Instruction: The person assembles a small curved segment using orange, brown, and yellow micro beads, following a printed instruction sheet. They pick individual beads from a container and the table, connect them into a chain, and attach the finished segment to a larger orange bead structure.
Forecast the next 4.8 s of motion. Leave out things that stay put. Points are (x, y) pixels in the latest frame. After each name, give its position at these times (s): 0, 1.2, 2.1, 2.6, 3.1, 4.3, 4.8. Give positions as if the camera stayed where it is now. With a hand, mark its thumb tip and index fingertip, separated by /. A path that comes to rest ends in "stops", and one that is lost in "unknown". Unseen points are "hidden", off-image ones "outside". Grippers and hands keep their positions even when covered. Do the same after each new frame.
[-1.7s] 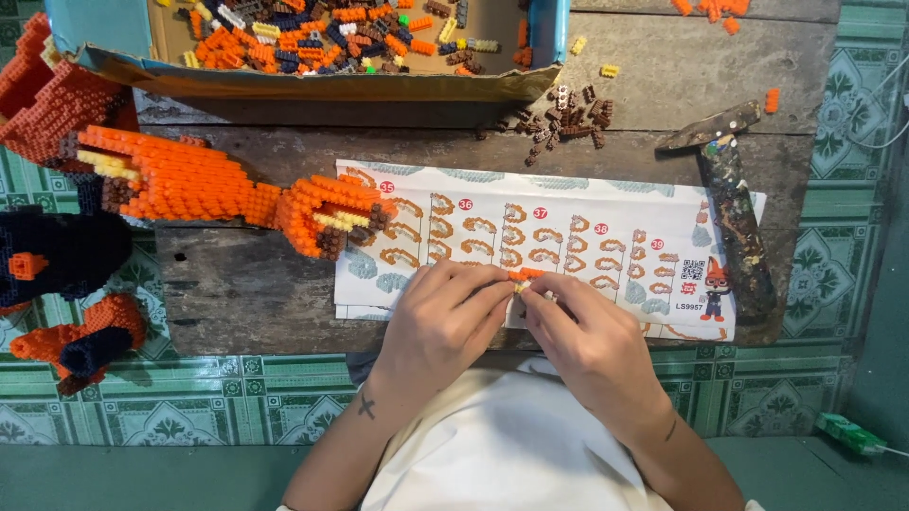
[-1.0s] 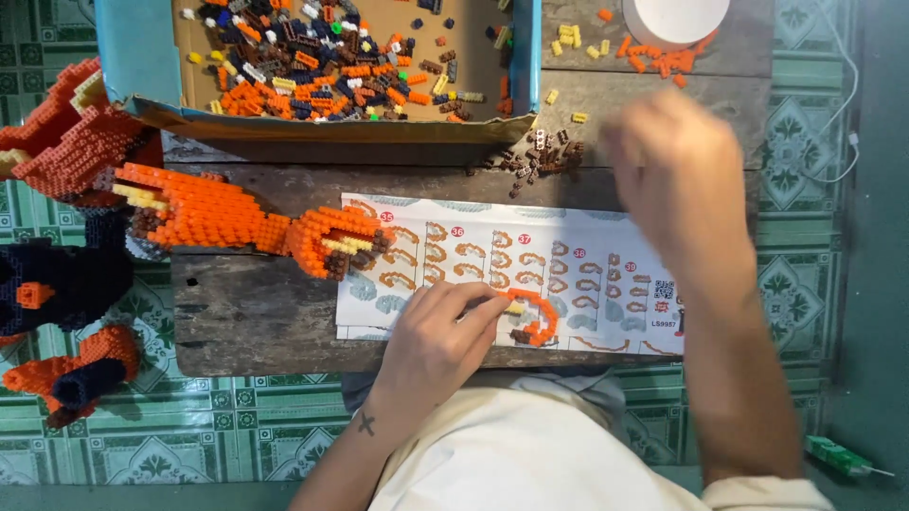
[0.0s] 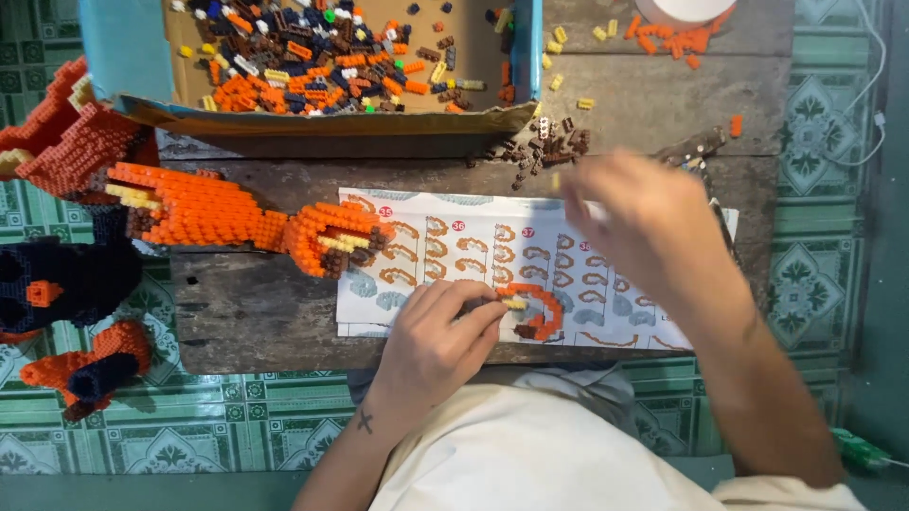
small curved orange bead segment: (534, 309) (526, 295) (524, 296) (522, 293) (520, 294) (516, 295) (526, 308)
yellow micro bead: (558, 182) (520, 303) (520, 305) (520, 303) (520, 303) (518, 303) (528, 305)
left hand: (493, 323)/(503, 310) (497, 325)/(508, 301) (496, 323)/(506, 303) (497, 322)/(507, 301) (499, 318)/(511, 300) (502, 310)/(505, 300) (507, 312)/(513, 276)
right hand: (576, 197)/(569, 180) (536, 333)/(531, 318) (536, 333)/(531, 318) (534, 336)/(530, 313) (531, 331)/(536, 324) (532, 333)/(541, 331) (549, 329)/(537, 301)

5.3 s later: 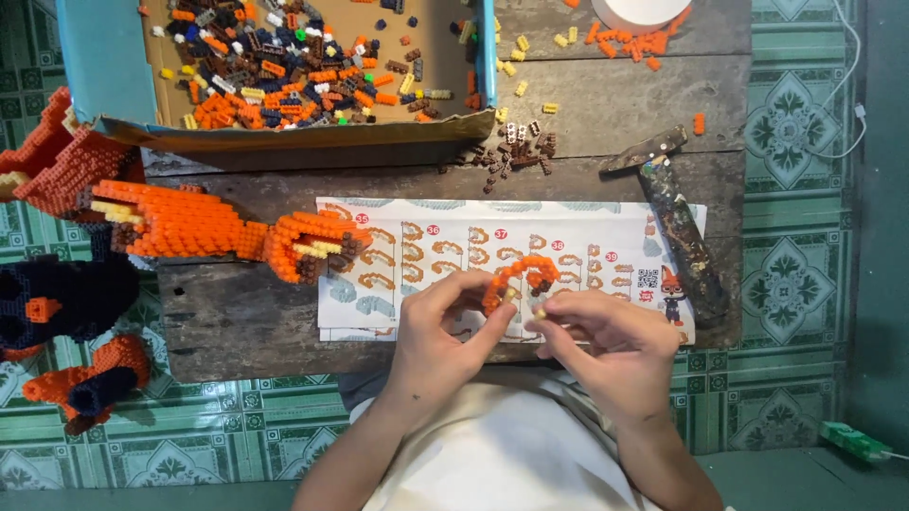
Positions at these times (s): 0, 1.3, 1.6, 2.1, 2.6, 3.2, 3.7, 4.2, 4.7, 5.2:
small curved orange bead segment: (520, 278) (526, 288) (524, 289) (526, 289) (525, 287) (511, 274) (483, 291) (483, 286) (485, 285) (489, 319)
yellow micro bead: (540, 312) (529, 295) (527, 295) (531, 296) (529, 294) hidden hidden hidden hidden hidden
left hand: (509, 314)/(501, 288) (518, 318)/(515, 296) (518, 318)/(516, 294) (518, 315)/(517, 294) (518, 315)/(518, 293) (498, 306)/(488, 257) (465, 297)/(471, 260) (471, 293)/(474, 279) (475, 296)/(479, 274) (477, 335)/(479, 295)
right hand: (544, 326)/(548, 307) (533, 308)/(537, 289) (532, 309)/(536, 290) (536, 306)/(540, 290) (531, 306)/(537, 292) (542, 314)/(549, 300) (578, 217)/(569, 195) (519, 108)/(506, 92) (535, 132)/(527, 113) (573, 304)/(577, 292)

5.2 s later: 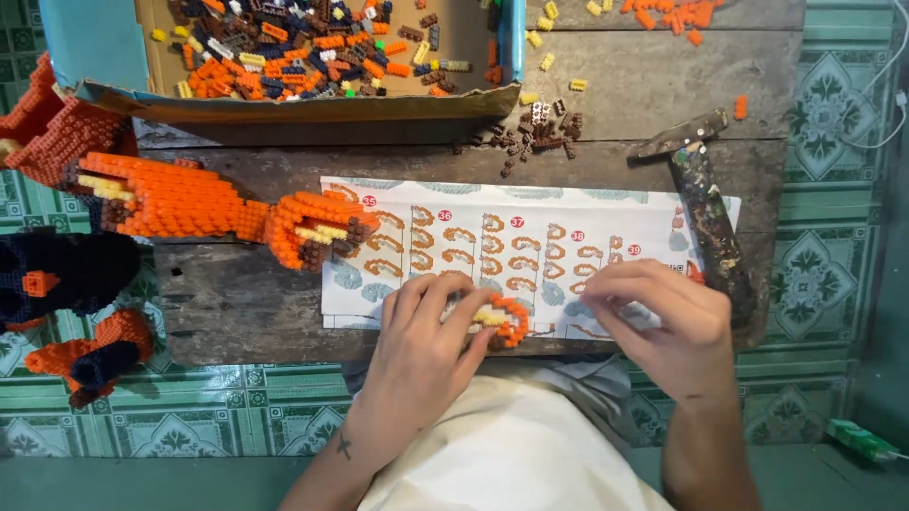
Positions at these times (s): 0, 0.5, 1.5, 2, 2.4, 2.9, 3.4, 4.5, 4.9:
small curved orange bead segment: (498, 318) (502, 319) (532, 276) (531, 276) (531, 278) (533, 279) (538, 283) stops
brown micro bead: (581, 298) (575, 303) (558, 283) hidden hidden hidden hidden hidden hidden
left hand: (486, 334)/(489, 292) (495, 339)/(499, 304) (539, 300)/(527, 264) (537, 300)/(522, 265) (536, 300)/(524, 267) (538, 296)/(526, 267) (542, 297)/(539, 274) (539, 299)/(537, 286) (536, 301)/(535, 291)
right hand: (588, 305)/(594, 293) (581, 314)/(590, 294) (559, 283)/(560, 281) (554, 281)/(555, 277) (552, 282)/(555, 277) (549, 279)/(556, 273) (546, 280)/(552, 277) (557, 294)/(565, 263) (562, 301)/(568, 274)

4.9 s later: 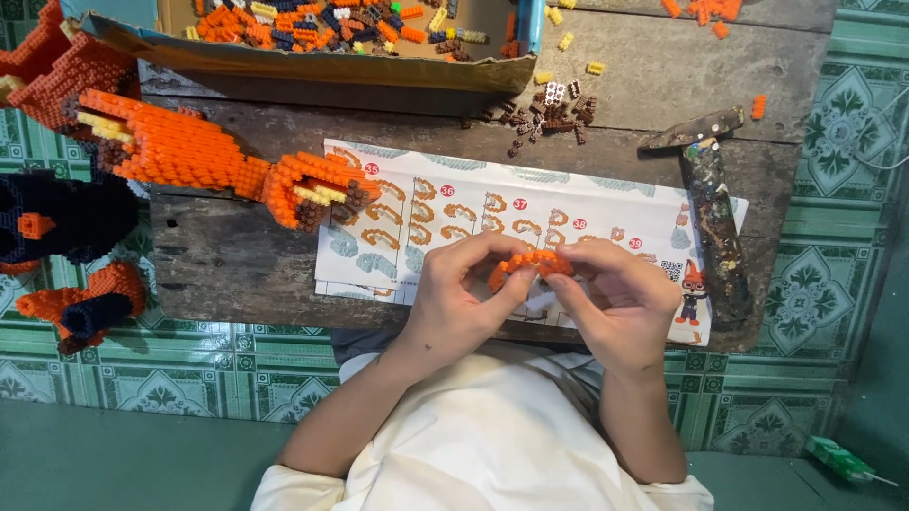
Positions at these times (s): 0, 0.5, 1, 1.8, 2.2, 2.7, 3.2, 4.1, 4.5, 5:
small curved orange bead segment: (530, 265) (533, 265) (518, 279) (488, 294) (488, 295) (493, 294) (566, 279) (585, 274) stops
large orange bead structure with two ears: (230, 165) (230, 165) (230, 165) (230, 165) (230, 165) (220, 167) (182, 195) (327, 210) stops
left hand: (531, 277)/(531, 267) (530, 276)/(533, 265) (528, 291)/(522, 251) (273, 263)/(238, 245) (325, 239)/(233, 154) (328, 233)/(275, 153) (316, 247)/(234, 195) (383, 285)/(349, 246) (239, 207)/(118, 131) (308, 224)/(168, 126)
right hand: (557, 282)/(566, 254) (557, 277)/(568, 249) (538, 307)/(567, 258) (522, 332)/(530, 300) (494, 339)/(489, 286) (502, 330)/(494, 280) (561, 312)/(564, 265) (562, 301)/(565, 255) (561, 304)/(562, 259) (563, 301)/(570, 262)

